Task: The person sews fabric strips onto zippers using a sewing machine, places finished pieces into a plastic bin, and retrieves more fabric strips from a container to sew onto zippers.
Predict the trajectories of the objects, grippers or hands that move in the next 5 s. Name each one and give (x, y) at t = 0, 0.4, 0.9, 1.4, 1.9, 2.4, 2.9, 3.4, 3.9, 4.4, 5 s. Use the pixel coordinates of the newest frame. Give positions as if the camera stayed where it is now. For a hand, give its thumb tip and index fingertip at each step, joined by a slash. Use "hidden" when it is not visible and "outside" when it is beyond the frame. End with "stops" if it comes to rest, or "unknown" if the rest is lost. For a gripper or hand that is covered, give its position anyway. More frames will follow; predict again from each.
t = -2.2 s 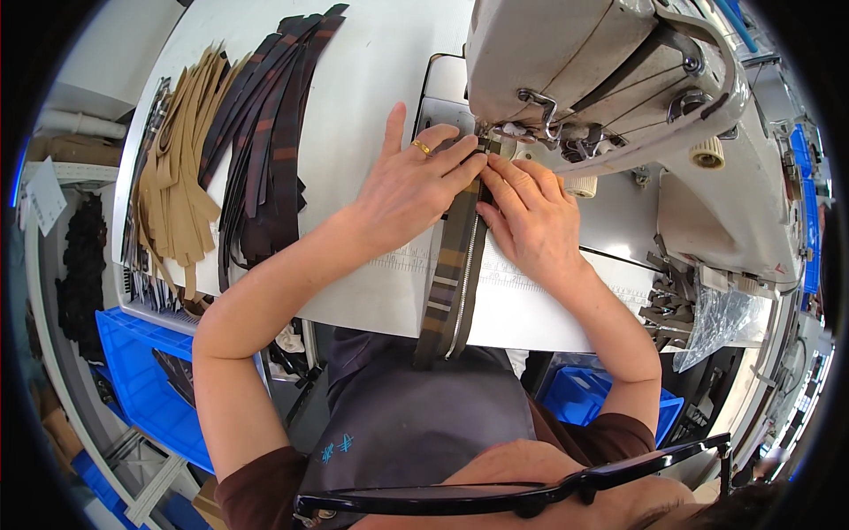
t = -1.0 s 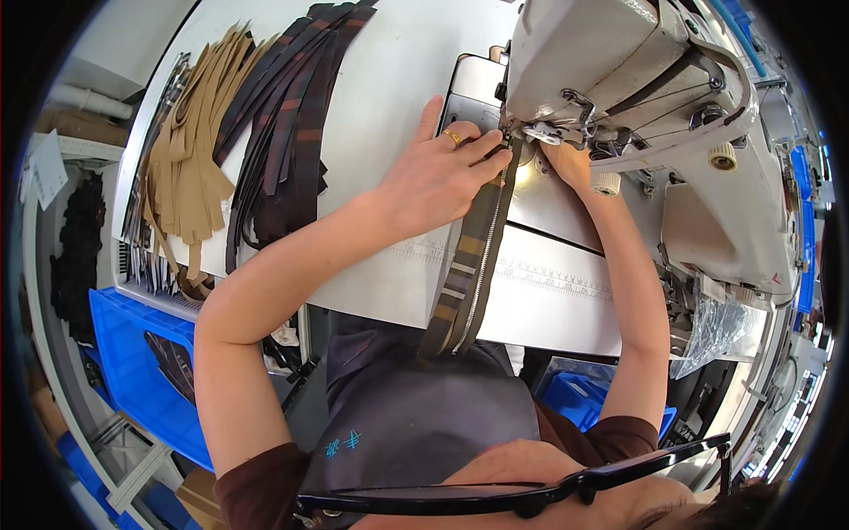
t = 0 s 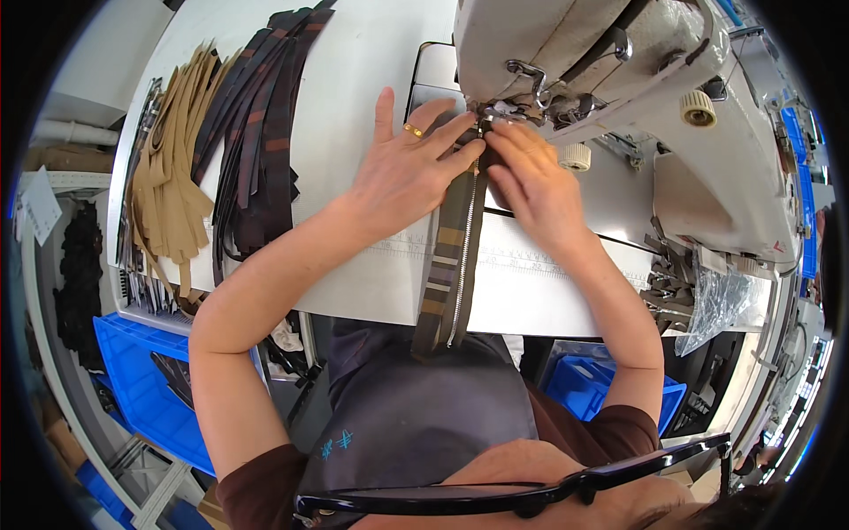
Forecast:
olive metal zipper: (467, 244) (467, 244) (466, 238) (468, 243) (471, 228) (470, 237) (469, 235) (470, 234) (471, 227) (468, 235) (472, 220)
olive plaid fabric strip: (450, 241) (450, 242) (448, 236) (449, 241) (433, 217) (433, 231) (430, 234) (452, 234) (454, 227) (450, 237) (456, 222)
tan fabric strip: hidden (420, 325) (421, 344) (419, 338) (442, 261) (446, 256) (442, 270) (437, 347) (440, 347) hidden hidden
left hand: (447, 167)/(476, 139) (446, 174)/(475, 143) (450, 167)/(470, 141) (461, 169)/(473, 141) (420, 309)/(433, 290) (425, 314)/(440, 297) (394, 300)/(420, 289) (424, 310)/(444, 300) (414, 308)/(441, 305) (449, 187)/(450, 153) (451, 186)/(458, 155)
right hand: (492, 167)/(493, 134) (487, 173)/(491, 136) (513, 154)/(494, 120) (507, 162)/(495, 129) (475, 333)/(459, 319) (467, 336)/(458, 324) (460, 344)/(455, 334) (458, 346)/(456, 336) (461, 337)/(455, 312) (458, 344)/(450, 321) (461, 332)/(458, 303)

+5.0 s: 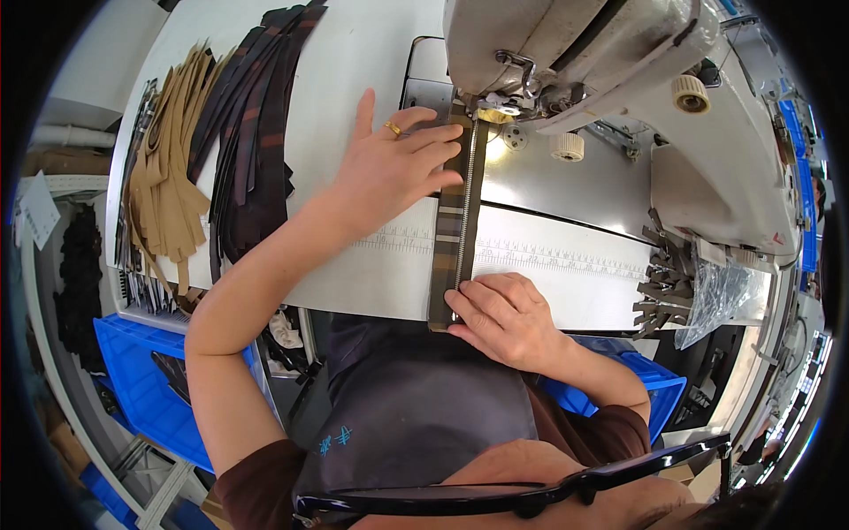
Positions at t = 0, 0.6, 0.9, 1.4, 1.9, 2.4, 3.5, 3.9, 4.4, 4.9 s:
olive metal zipper: (467, 212) (472, 176) (474, 161) (475, 145) (477, 135) (476, 132) (476, 124) (477, 123) (468, 116) (439, 65)
olive plaid fabric strip: (451, 215) (453, 206) (452, 196) (460, 153) (462, 125) (462, 123) (464, 117) (465, 114) hidden hidden
left hand: (446, 179)/(452, 147) (451, 183)/(453, 139) (447, 180)/(451, 134) (447, 177)/(455, 141) (442, 168)/(458, 142) (434, 164)/(458, 147) (438, 143)/(454, 130) (449, 156)/(454, 134) (442, 133)/(451, 119) (405, 79)/(420, 56)
right hand: (458, 325)/(454, 296) (466, 280)/(461, 245) (471, 251)/(466, 214) (476, 201)/(472, 168) (489, 177)/(479, 155) (493, 175)/(478, 152) (501, 159)/(492, 139) (494, 158)/(479, 135) (494, 146)/(480, 121) (514, 185)/(512, 161)

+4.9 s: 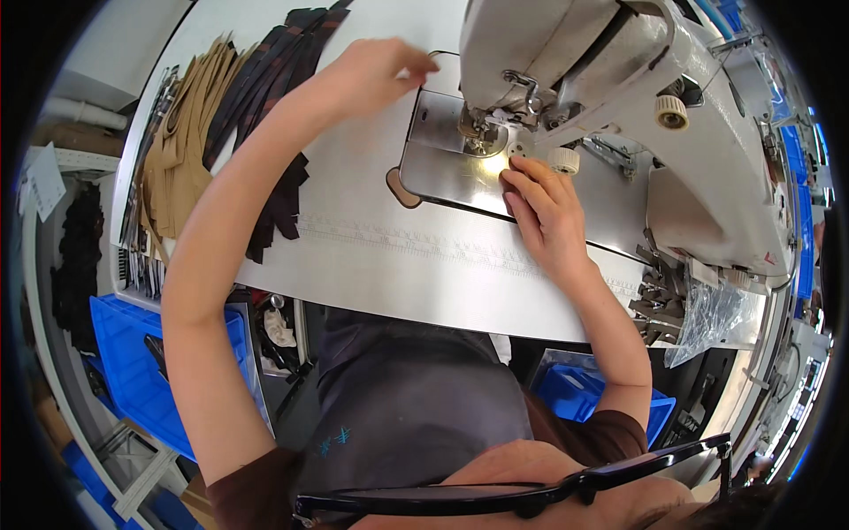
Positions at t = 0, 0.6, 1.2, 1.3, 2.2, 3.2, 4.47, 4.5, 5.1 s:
olive metal zipper: (448, 79) (418, 25) (424, 271) (426, 262) (469, 300) (483, 264) (461, 241) stops
olive plaid fabric strip: hidden (407, 36) (433, 282) (436, 275) (479, 310) (497, 267) (478, 244) stops
tan fabric strip: hidden hidden hidden (174, 150) (367, 239) (431, 254) (434, 267) stops
left hand: (415, 89)/(430, 68) outside (167, 143)/(170, 135) (165, 112)/(161, 109) (367, 262)/(381, 240) (448, 197)/(451, 163) (443, 182)/(452, 162) (443, 182)/(453, 162) (447, 183)/(460, 158)
right hand: (513, 198)/(512, 175) (507, 200)/(500, 174) (497, 221)/(476, 181) (499, 221)/(487, 179) (521, 248)/(497, 215) (514, 207)/(502, 184) (491, 201)/(484, 177) (492, 200)/(484, 175) (500, 202)/(484, 176)

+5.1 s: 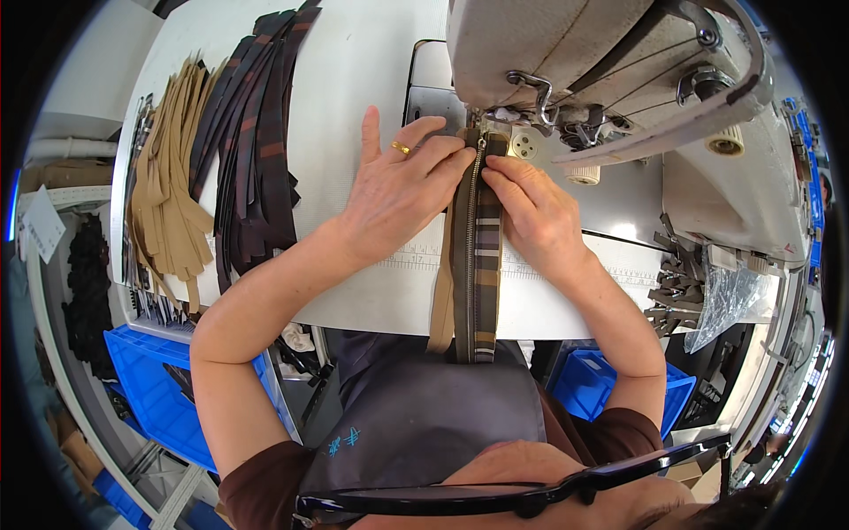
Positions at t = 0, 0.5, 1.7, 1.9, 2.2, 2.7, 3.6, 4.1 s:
olive metal zipper: (472, 244) (472, 249) (473, 255) (471, 260) (464, 264) (466, 259) stops
olive plaid fabric strip: (488, 245) (488, 252) (488, 260) (487, 262) (481, 267) (481, 262) stops
tan fabric strip: (444, 274) (446, 268) (451, 248) (452, 254) (442, 277) (437, 323) (435, 313) (433, 314)
dark plaid fabric strip: hidden hidden (247, 62) (179, 87) (426, 333) (447, 246) (439, 243) (440, 240)
left hand: (452, 183)/(464, 156) (452, 177)/(462, 155) (269, 9)/(269, 7) (165, 2)/outside (410, 264)/(458, 235) (442, 176)/(466, 155) (436, 165)/(465, 149) (438, 165)/(465, 146)
right hand: (510, 198)/(491, 173) (478, 200)/(483, 162) (483, 195)/(481, 164) (481, 194)/(478, 163) (473, 194)/(474, 162) (477, 204)/(479, 171) (474, 203)/(478, 168) (475, 202)/(479, 163)

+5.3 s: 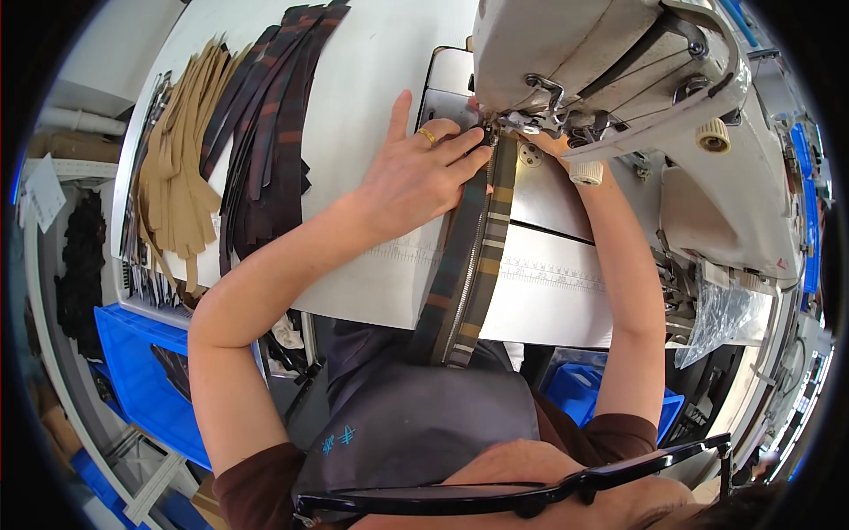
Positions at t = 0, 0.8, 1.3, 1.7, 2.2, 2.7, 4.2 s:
olive metal zipper: (475, 252) (474, 250) (473, 248) (474, 249) (474, 242) (475, 247) (478, 233)
olive plaid fabric strip: (492, 254) (489, 252) (489, 250) (488, 251) (489, 245) (491, 250) (493, 236)
left hand: (458, 181)/(480, 152) (447, 178)/(476, 163) (444, 188)/(477, 163) (448, 174)/(480, 153) (444, 173)/(479, 147) (456, 169)/(483, 149) (423, 315)/(447, 311)
right hand: (511, 109)/(505, 94) (510, 178)/(515, 151) (500, 183)/(501, 152) (505, 171)/(505, 140) (526, 161)/(508, 126) (525, 171)/(508, 134) (461, 351)/(455, 340)

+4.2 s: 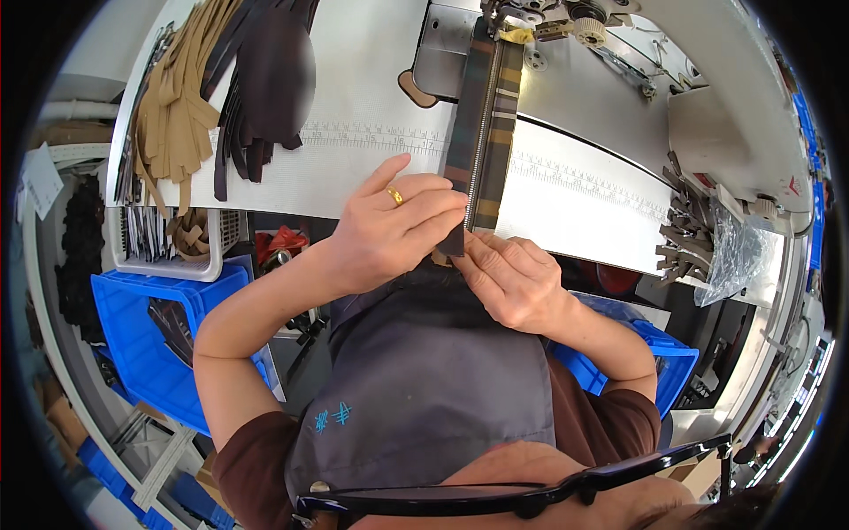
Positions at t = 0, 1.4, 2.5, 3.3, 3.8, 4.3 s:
olive metal zipper: (486, 132) (486, 136) (492, 97) (493, 63) (495, 57) (496, 53)
olive plaid fabric strip: (501, 135) (502, 138) (507, 97) (508, 61) (509, 52) (509, 50)
dark plaid fabric strip: (467, 130) (466, 138) (469, 120) (481, 74) (482, 46) (483, 44)
left hand: (430, 224)/(456, 213) (463, 99)/(469, 69) (466, 103)/(476, 65) (460, 92)/(475, 60) (457, 84)/(471, 64) (466, 87)/(471, 61)
right hand: (473, 265)/(466, 249) (469, 272)/(463, 237) (502, 199)/(479, 160) (505, 120)/(487, 93) (517, 91)/(505, 66) (513, 95)/(493, 67)

